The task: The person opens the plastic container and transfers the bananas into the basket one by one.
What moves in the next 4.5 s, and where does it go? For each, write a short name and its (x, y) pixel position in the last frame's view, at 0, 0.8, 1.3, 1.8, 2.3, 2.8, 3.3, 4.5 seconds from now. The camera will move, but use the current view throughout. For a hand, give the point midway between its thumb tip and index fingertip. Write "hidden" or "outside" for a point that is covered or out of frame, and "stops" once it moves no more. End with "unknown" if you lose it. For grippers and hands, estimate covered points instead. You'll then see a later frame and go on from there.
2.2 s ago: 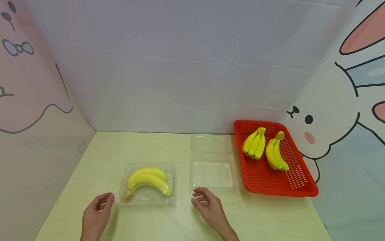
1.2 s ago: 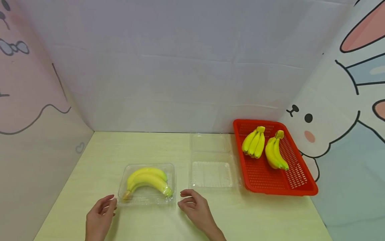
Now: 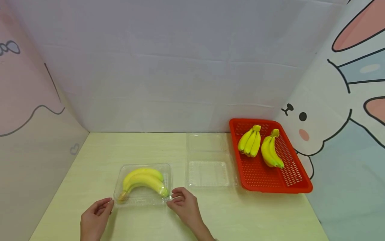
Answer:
left hand: (111, 200) (111, 201) (110, 199) (107, 195) (106, 189) (108, 182) (112, 176) (118, 178)
right hand: (168, 198) (168, 199) (167, 200) (166, 197) (166, 196) (167, 193) (166, 190) (167, 175)

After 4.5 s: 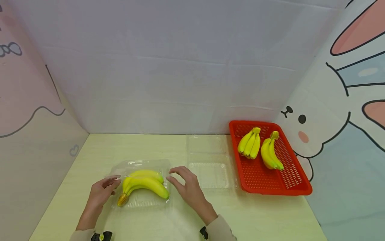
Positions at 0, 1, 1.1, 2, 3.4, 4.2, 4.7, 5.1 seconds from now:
clear plastic clamshell container: (142, 183) (142, 180) (142, 179) (143, 175) stops
right hand: (167, 176) (166, 161) (166, 161) (167, 146) (170, 146) (170, 152) stops

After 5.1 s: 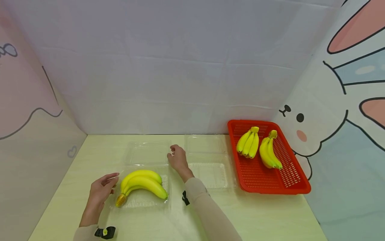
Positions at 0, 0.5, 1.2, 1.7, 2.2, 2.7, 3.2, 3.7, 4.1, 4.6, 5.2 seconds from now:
right hand: (168, 151) (159, 153) (145, 163) (137, 173) (130, 183) (124, 193) (119, 197) (118, 198) (117, 201) (116, 196) (116, 196)

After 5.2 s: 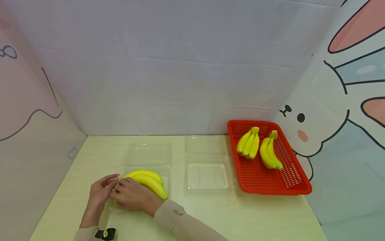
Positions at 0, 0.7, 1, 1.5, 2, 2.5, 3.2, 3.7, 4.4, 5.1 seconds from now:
bunch of three large yellow bananas: (143, 181) (143, 179) (144, 178) (144, 177) (145, 176) (142, 179) (137, 184) (140, 178) (147, 171) (152, 169)
right hand: (114, 197) (111, 191) (113, 188) (115, 184) (119, 181) (124, 176) (126, 175) (134, 168) (148, 161) (159, 159)

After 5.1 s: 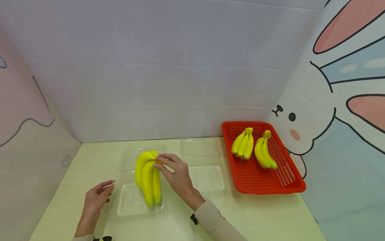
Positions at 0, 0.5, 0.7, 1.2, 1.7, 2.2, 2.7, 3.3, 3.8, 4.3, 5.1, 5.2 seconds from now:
bunch of three large yellow bananas: (147, 174) (152, 172) (156, 170) (162, 168) (170, 165) (179, 161) (188, 159) (203, 157) (216, 155) (232, 155) (255, 159) (258, 161)
right hand: (154, 163) (166, 160) (171, 159) (180, 158) (191, 156) (202, 154) (213, 153) (230, 154) (244, 155) (260, 158) (284, 164) (286, 165)

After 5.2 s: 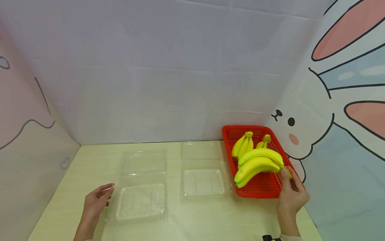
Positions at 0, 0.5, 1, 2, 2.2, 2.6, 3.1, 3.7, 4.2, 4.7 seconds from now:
bunch of three large yellow bananas: (258, 164) (264, 167) (262, 171) (261, 175) (261, 176) (261, 176) (259, 172) stops
right hand: (286, 169) (291, 172) (288, 175) (279, 181) (277, 183) (278, 183) (279, 177) (277, 176) stops

